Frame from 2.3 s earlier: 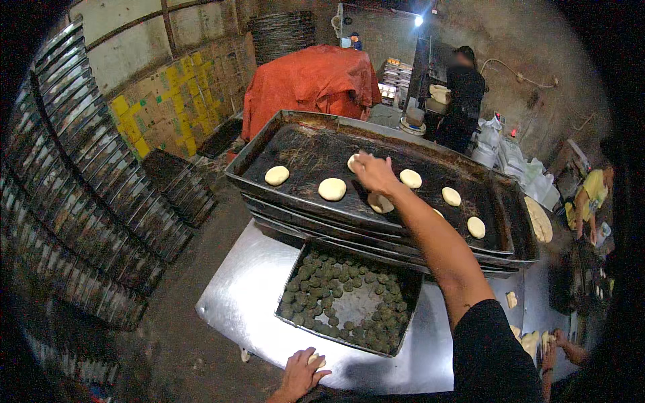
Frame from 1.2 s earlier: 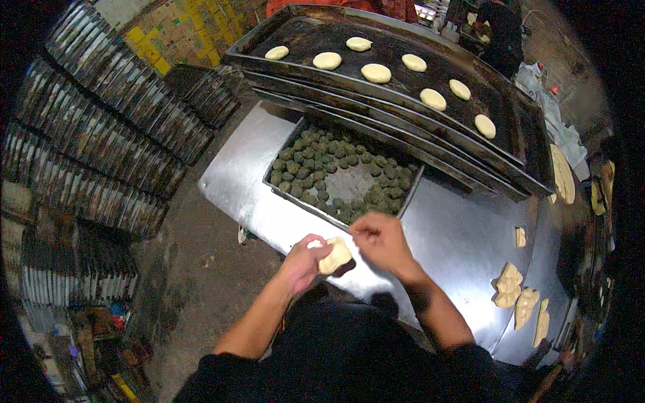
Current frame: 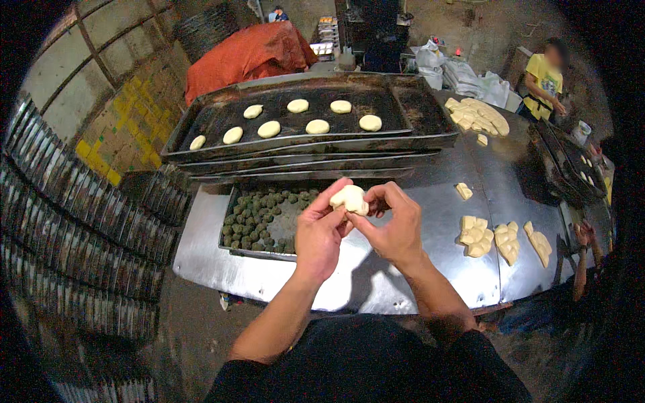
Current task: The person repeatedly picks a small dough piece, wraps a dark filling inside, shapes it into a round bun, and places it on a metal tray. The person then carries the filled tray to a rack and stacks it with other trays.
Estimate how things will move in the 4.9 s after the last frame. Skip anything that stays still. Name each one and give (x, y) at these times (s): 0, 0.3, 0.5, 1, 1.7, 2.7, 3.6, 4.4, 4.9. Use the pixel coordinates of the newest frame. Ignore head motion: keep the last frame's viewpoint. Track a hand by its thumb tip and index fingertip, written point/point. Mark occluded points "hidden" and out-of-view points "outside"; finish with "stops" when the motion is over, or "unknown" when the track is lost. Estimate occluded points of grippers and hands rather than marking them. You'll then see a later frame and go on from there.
pale dough bun: (350, 199) (353, 193) (372, 186) (389, 214) hidden (378, 265) (223, 119) stops
pale dough bun: hidden hidden hidden hidden hidden (336, 267) (267, 285) (287, 277) (256, 246)
left hand: (345, 206)/(344, 182) (342, 190)/(343, 174) (360, 192)/(371, 185) (375, 216)/(377, 215) (314, 253)/(328, 268) (327, 273)/(331, 260) (274, 283)/(267, 276) (278, 259)/(282, 259) (246, 242)/(251, 239)
right hand: (359, 220)/(367, 205) (365, 222)/(372, 207) (366, 214)/(372, 205) (392, 253)/(381, 241) (337, 252)/(344, 228) (380, 265)/(383, 244) (239, 141)/(233, 140) (300, 281)/(297, 278) (266, 219)/(265, 204)

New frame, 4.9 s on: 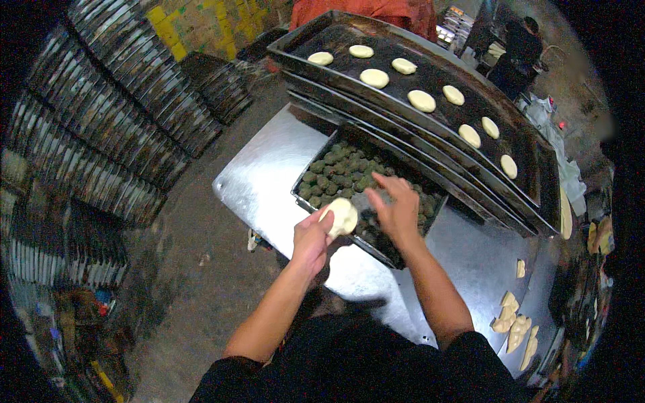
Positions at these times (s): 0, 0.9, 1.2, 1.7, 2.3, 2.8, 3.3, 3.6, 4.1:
pale dough bun: (340, 217) (508, 248) (524, 268) (523, 294) (429, 307) (440, 316) (450, 326) (457, 332) (513, 122)
pale dough bun: hidden hidden hidden (503, 327) (503, 327) (503, 327) (496, 325) (441, 307) (365, 282)
left hand: (332, 209)/(334, 205) (502, 247)/(502, 224) (520, 257)/(520, 256) (521, 288)/(516, 297) (439, 302)/(431, 299) (474, 282)/(469, 283) (486, 330)/(500, 320) (428, 311)/(434, 299) (357, 293)/(362, 283)
right hand: (368, 195)/(375, 177) (496, 276)/(512, 278) (511, 283)/(524, 287) (509, 306)/(522, 303) (493, 314)/(510, 301) (423, 277)/(444, 260) (413, 327)/(426, 313) (459, 336)/(461, 321) (511, 131)/(512, 123)

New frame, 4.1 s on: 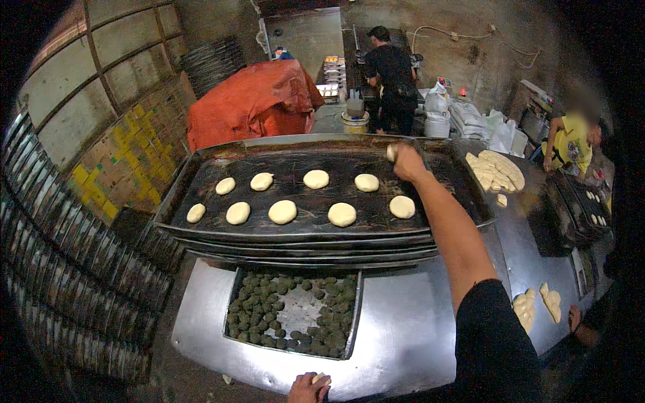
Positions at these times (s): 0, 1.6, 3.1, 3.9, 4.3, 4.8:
pale dough bun: (321, 380) (294, 358) (395, 284) (411, 326) (335, 154) (335, 154)
left hand: (327, 387)/(328, 376) (280, 357)/(284, 349) (416, 331)/(426, 316) (435, 340)/(434, 341) (412, 343)/(412, 353) (480, 305)/(481, 297)
right hand: (396, 162)/(394, 153) (325, 317)/(331, 304) (436, 360)/(445, 360) (474, 364)/(477, 358) (458, 326)/(472, 302) (407, 356)/(413, 343)

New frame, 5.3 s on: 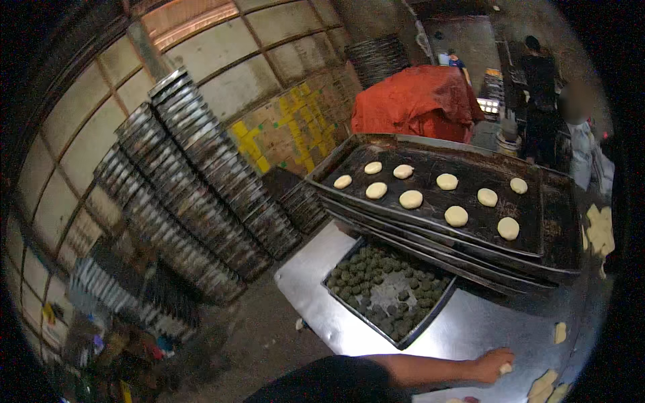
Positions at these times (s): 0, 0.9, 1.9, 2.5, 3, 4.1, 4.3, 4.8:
pale dough bun: (505, 369) (333, 330) (355, 321) (339, 295) (386, 299) (473, 323) (451, 347) (433, 353)
left hand: (497, 371)/(503, 364) (334, 340)/(339, 330) (342, 296)/(360, 317) (335, 290)/(344, 286) (386, 288)/(400, 274) (455, 328)/(471, 319) (441, 345)/(443, 340) (414, 325)/(415, 342)
right hand: (460, 401)/(465, 391) (443, 140)/(440, 131) (363, 334)/(371, 334) (363, 283)/(368, 269) (383, 314)/(394, 304) (451, 359)/(450, 347) (449, 382)/(450, 370) (440, 324)/(460, 302)

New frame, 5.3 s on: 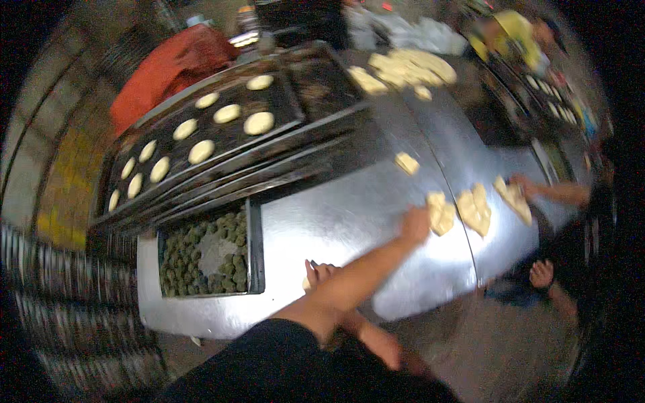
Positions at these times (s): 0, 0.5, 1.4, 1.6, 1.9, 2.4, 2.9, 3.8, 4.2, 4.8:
pale dough bun: (307, 284) (345, 289) (169, 122) stops
pale dough bun: hidden (299, 287) (233, 331) (211, 300) (256, 289) (241, 335) (197, 284) (218, 252) (256, 241) (307, 240)
dark filling ball: hidden hidden hidden hidden hidden (238, 257) (191, 279) hidden hidden hidden
left hand: (427, 224)/(426, 213) (297, 294)/(296, 282) (236, 330)/(230, 319) (224, 303)/(218, 297) (211, 276)/(246, 287) (226, 327)/(232, 320) (192, 284)/(200, 274) (217, 250)/(228, 224) (247, 236)/(265, 219) (294, 250)/(305, 250)
right hand: (307, 287)/(308, 264) (336, 291)/(334, 272) (156, 139)/(155, 137) (190, 274)/(191, 270) (266, 270)/(272, 269) (234, 269)/(234, 261) (198, 283)/(191, 269) (236, 285)/(226, 277) (258, 268)/(256, 258) (313, 285)/(301, 278)

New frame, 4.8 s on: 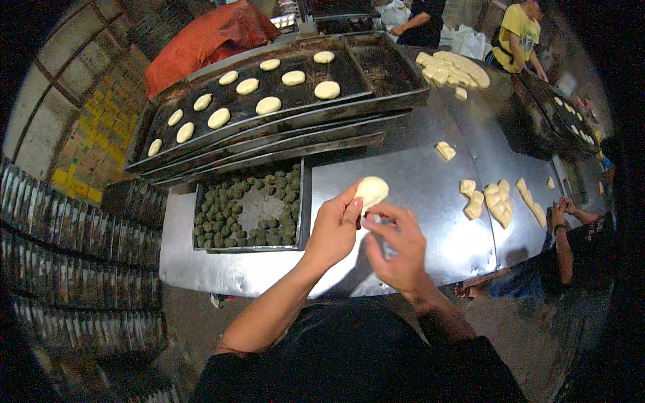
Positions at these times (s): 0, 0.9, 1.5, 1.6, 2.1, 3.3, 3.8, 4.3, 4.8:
pale dough bun: (371, 192) (366, 255) (265, 145) (190, 81) hidden (192, 93) stops
pale dough piece: hidden hidden hidden hidden hidden (401, 175) (263, 301) (206, 249) (295, 194)
left hand: (360, 199)/(367, 203) (272, 260)/(286, 276) (265, 262)/(255, 257) (271, 268)/(260, 260) (262, 268)/(257, 269) (369, 150)/(381, 179) (252, 296)/(257, 292) (201, 252)/(211, 242) (292, 191)/(293, 174)
right hand: (378, 230)/(372, 219) (345, 230)/(350, 210) (274, 148)/(262, 128) (201, 79)/(189, 71) (174, 87)/(164, 79) (405, 148)/(395, 170) (239, 252)/(237, 247) (214, 250)/(203, 236) (309, 225)/(314, 202)

